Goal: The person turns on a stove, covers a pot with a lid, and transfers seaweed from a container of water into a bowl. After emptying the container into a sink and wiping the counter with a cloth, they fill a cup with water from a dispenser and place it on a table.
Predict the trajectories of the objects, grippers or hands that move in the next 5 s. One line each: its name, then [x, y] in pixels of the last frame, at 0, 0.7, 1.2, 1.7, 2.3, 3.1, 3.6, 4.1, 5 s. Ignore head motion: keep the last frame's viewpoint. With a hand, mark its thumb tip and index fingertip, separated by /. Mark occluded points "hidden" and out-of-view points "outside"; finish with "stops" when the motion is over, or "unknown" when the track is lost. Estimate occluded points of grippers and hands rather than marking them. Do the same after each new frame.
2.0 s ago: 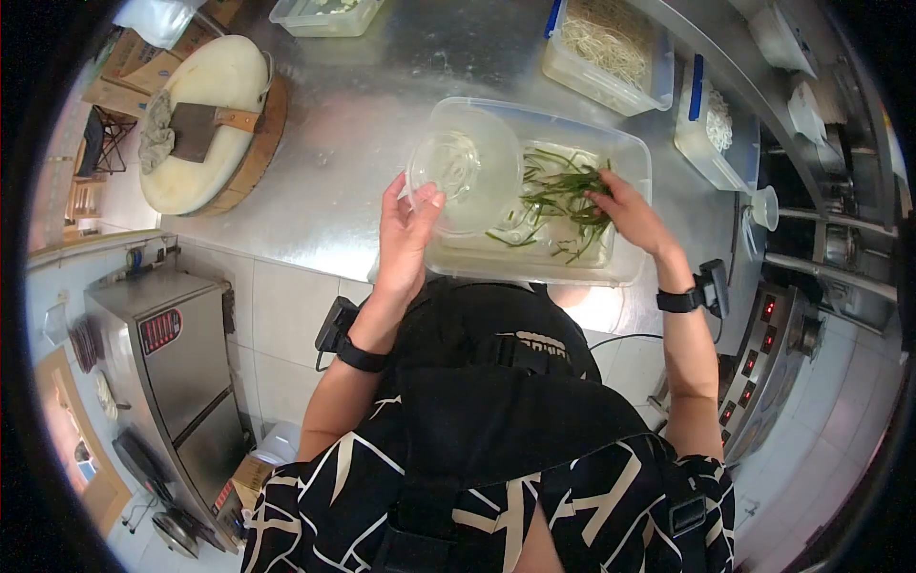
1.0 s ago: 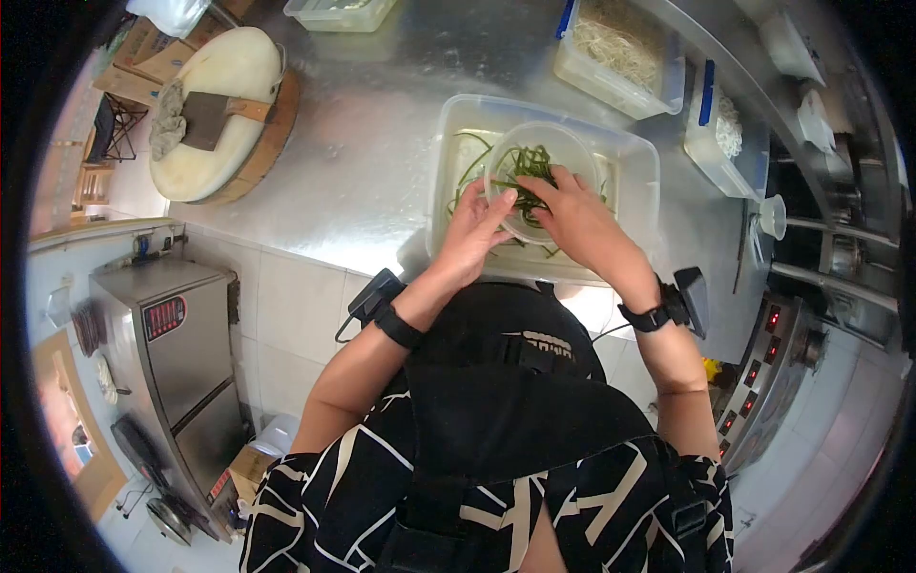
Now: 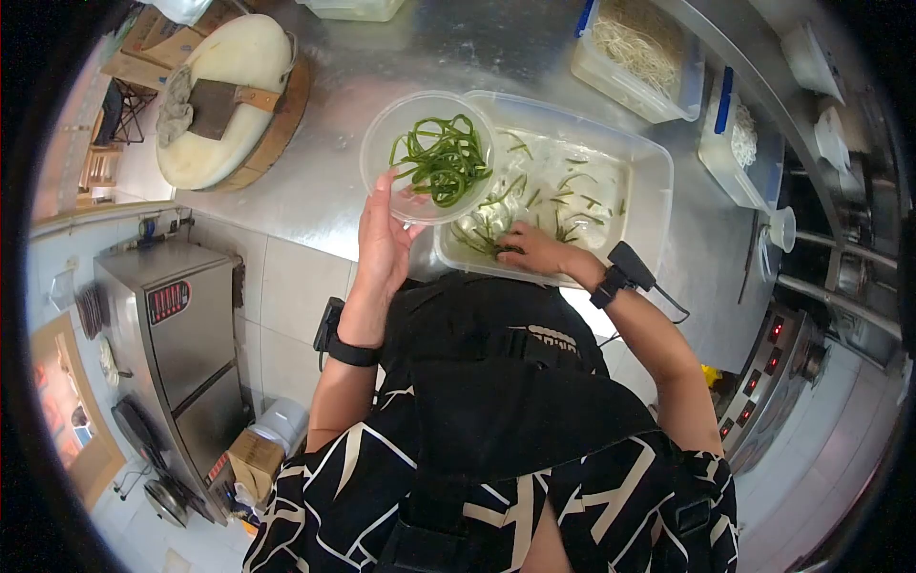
round clear plastic bowl: [429, 156] [459, 162] [544, 186] [550, 192] [550, 192] [548, 192] [543, 189] [460, 194] [429, 183]
large bunch of green seaweed strips: [442, 159] [465, 165] [541, 189] [548, 191] [547, 192] [544, 191] [540, 192] [475, 197] [446, 186]
small bunch of green seaweed strips: [490, 241] [574, 207] [624, 139] hidden hidden hidden hidden hidden hidden
white bean sprout: hidden hidden hidden hidden [544, 238] [542, 237] [582, 178] hidden hidden
few green seaweed strips: hidden hidden hidden hidden hidden hidden hidden [544, 260] [501, 249]
left hand: [380, 180]/[403, 171] [409, 176]/[425, 174] [504, 191]/[496, 181] [509, 202]/[502, 178] [511, 207]/[499, 178] [509, 208]/[490, 178] [497, 198]/[492, 182] [397, 203]/[440, 198] [373, 205]/[417, 193]
right hand: [500, 260]/[497, 241] [573, 196]/[579, 215] [652, 132]/[625, 154] [608, 213]/[606, 197] [616, 213]/[620, 207] [570, 247]/[573, 241] [607, 198]/[613, 193] [695, 96]/[688, 86] [509, 265]/[502, 250]

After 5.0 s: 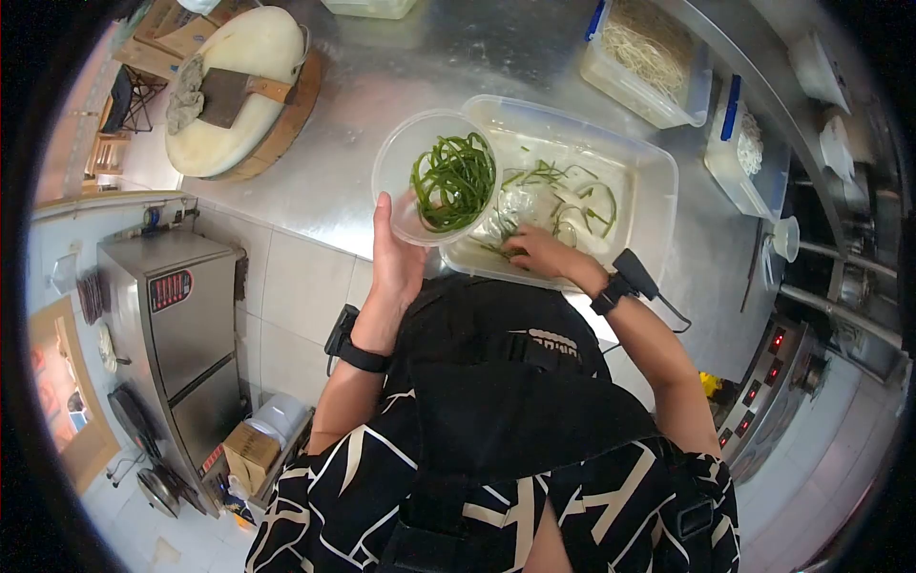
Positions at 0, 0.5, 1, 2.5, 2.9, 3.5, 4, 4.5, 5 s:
round clear plastic bowl: [437, 178] [470, 178] [529, 196] [443, 156] [487, 164] [517, 168] [464, 90] [444, 98] [448, 106]
large bunch of green seaweed strips: [454, 182] [474, 183] [522, 197] [454, 162] [484, 170] [514, 174] [469, 99] [450, 108] [452, 115]
few green seaweed strips: [507, 246] [548, 269] [587, 220] hidden hidden hidden hidden hidden hidden
few green seaweed strips: hidden hidden hidden [488, 252] [597, 191] hidden hidden hidden hidden
left hand: [381, 197]/[425, 188] [414, 192]/[441, 182] [496, 210]/[473, 184] [383, 175]/[414, 165] [438, 177]/[439, 168] [454, 169]/[464, 160] [392, 100]/[431, 97] [377, 111]/[417, 106] [383, 118]/[419, 113]
right hand: [513, 264]/[507, 250] [565, 275]/[563, 270] [603, 233]/[601, 223] [488, 262]/[488, 254] [597, 199]/[593, 206] [599, 173]/[594, 161] [504, 181]/[506, 175] [525, 203]/[526, 201] [525, 170]/[530, 167]

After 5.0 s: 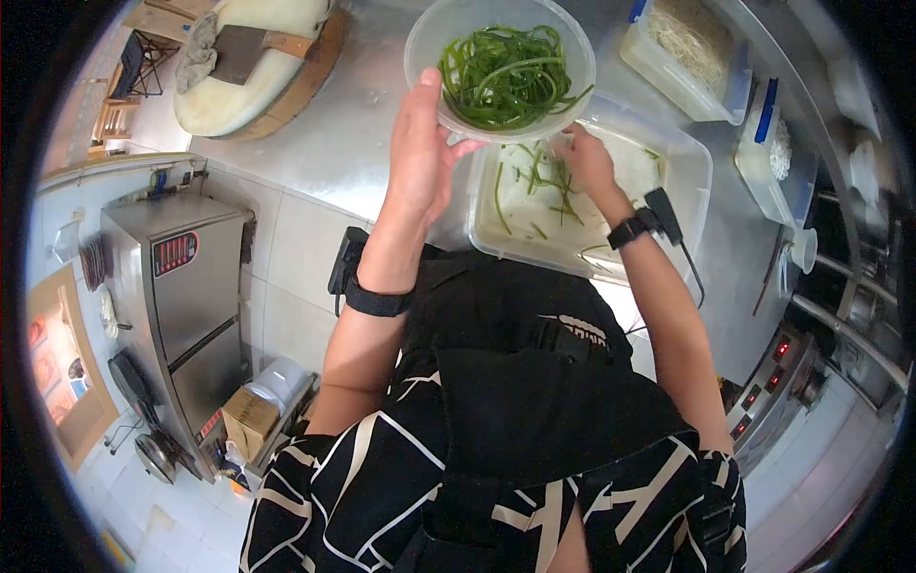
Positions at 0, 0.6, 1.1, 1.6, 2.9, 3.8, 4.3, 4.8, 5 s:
round clear plastic bowl: [499, 67] [503, 68] [510, 80] [509, 85] [545, 122] [530, 114] [518, 106] [528, 116] [532, 122]
large bunch of green seaweed strips: [504, 77] [508, 82] [514, 92] [513, 97] [538, 130] [538, 126] [524, 117] [531, 128] [534, 132]
few green seaweed strips: hidden [535, 186] [511, 179] [560, 197] [650, 186] [623, 191] [582, 211] [599, 221] [595, 252]
left hand: [426, 72]/[463, 72] [432, 77]/[466, 77] [439, 88]/[471, 90] [443, 91]/[476, 94] [495, 124]/[488, 119] [469, 118]/[501, 119] [453, 113]/[482, 111] [470, 121]/[493, 120] [473, 126]/[493, 126]
right hand: [560, 146]/[565, 143] [698, 102]/[692, 96] [506, 175]/[516, 173] [577, 196]/[572, 188] [646, 182]/[649, 182] [619, 197]/[626, 193] [585, 212]/[576, 205] [605, 240]/[594, 224] [597, 258]/[590, 245]

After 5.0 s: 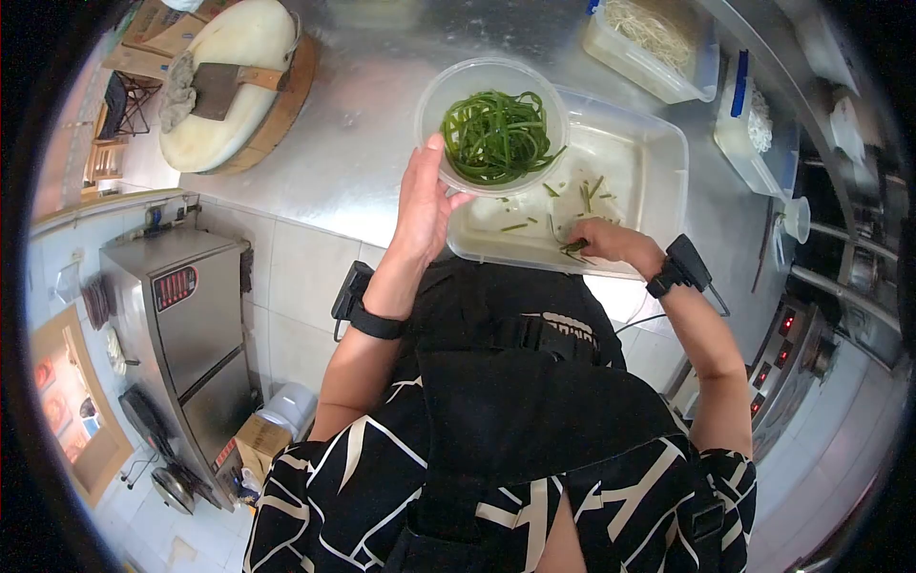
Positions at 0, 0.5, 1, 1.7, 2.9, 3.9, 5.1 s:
round clear plastic bowl: [492, 126] [516, 142] [501, 115] [472, 106] [494, 122] [543, 136] [455, 99]
large bunch of green seaweed strips: [495, 136] [513, 149] [508, 126] [479, 116] [496, 132] [553, 148] [468, 106]
few green seaweed strips: [574, 246] [628, 134] hidden hidden hidden hidden hidden
left hand: [433, 138]/[457, 135] [466, 147]/[468, 142] [439, 121]/[472, 124] [413, 121]/[445, 116] [442, 133]/[458, 131] [481, 141]/[513, 143] [400, 127]/[434, 117]
right hand: [582, 253]/[574, 241] [627, 165]/[627, 163] [603, 178]/[601, 170] [593, 193]/[592, 183] [591, 229]/[590, 221] [587, 227]/[590, 223] [522, 165]/[526, 162]

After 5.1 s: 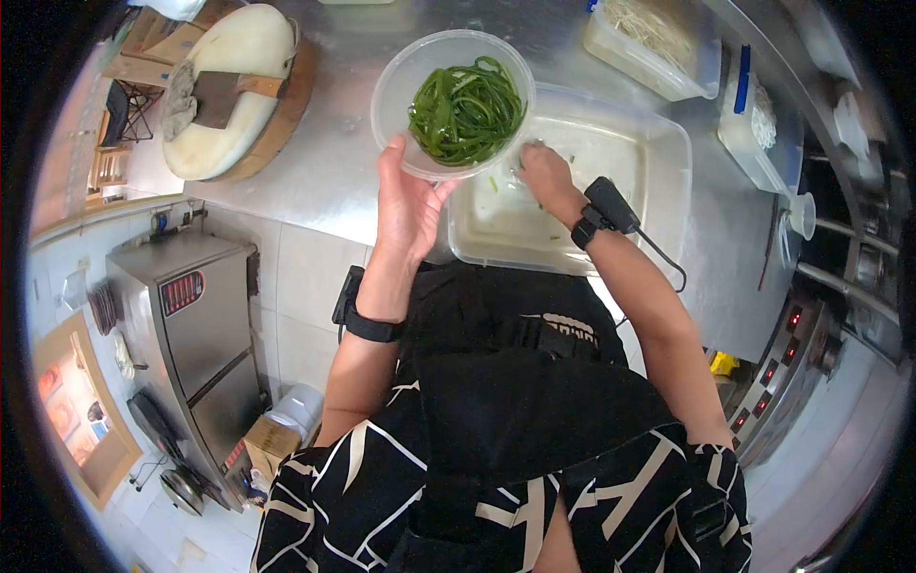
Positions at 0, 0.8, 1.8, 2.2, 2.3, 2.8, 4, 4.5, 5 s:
round clear plastic bowl: [452, 105] [455, 114] [430, 95] [425, 96] [443, 102] [576, 185] [708, 179] [708, 179] hidden
large clear rectangular plastic tub: [570, 182] [570, 182] [570, 182] [570, 182] [570, 182] [570, 182] [571, 204] [511, 319] [411, 489]
large bunch of green seaweed strips: [465, 112] [464, 121] [447, 101] [440, 103] [453, 109] [570, 185] [706, 179] [706, 179] hidden
left hand: [397, 135]/[433, 123] [402, 143]/[430, 131] [381, 125]/[421, 113] [372, 128]/[408, 114] [388, 129]/[422, 118] [532, 177]/[533, 165] [471, 251]/[456, 238] [443, 414]/[423, 413] [434, 551]/[427, 551]
right hand: [523, 167]/[528, 164] [571, 169]/[577, 166] [622, 235]/[619, 230] [627, 235]/[623, 230] [629, 230]/[627, 224] [639, 197]/[626, 175] [686, 203]/[676, 207] [628, 274]/[623, 247] [414, 462]/[417, 457]

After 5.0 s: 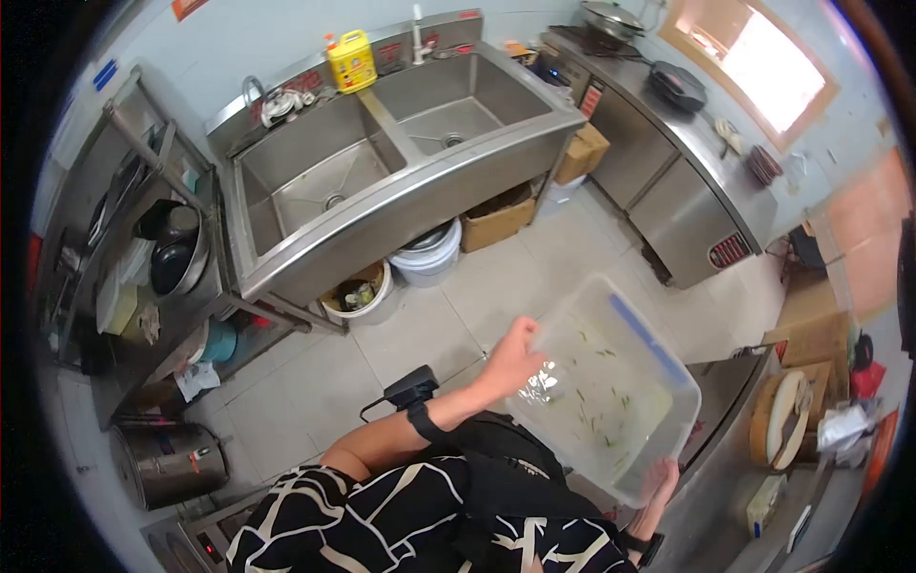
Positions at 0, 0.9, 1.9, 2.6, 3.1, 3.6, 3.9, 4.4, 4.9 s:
large clear rectangular plastic tub: [601, 393] [433, 181] [369, 102] [366, 94] [366, 121] [396, 114] [394, 108] [388, 114] [352, 116]
single short seaweed strip: hidden hidden [368, 92] [376, 79] [396, 105] [427, 145] [417, 136] [407, 153] hidden
left hand: [541, 358]/[536, 335] [348, 200]/[344, 192] [360, 176]/[367, 173] [353, 174]/[359, 170] [328, 145]/[317, 134] [347, 139]/[339, 126] [347, 134]/[342, 122] [337, 142]/[330, 129] [307, 150]/[292, 140]
right hand: [673, 464]/[668, 465] [518, 137]/[517, 143] [321, 43]/[329, 48] [341, 19]/[341, 27] [415, 106]/[411, 103] [440, 137]/[440, 137] [421, 130]/[419, 131] [417, 145]/[419, 145] [413, 115]/[413, 112]

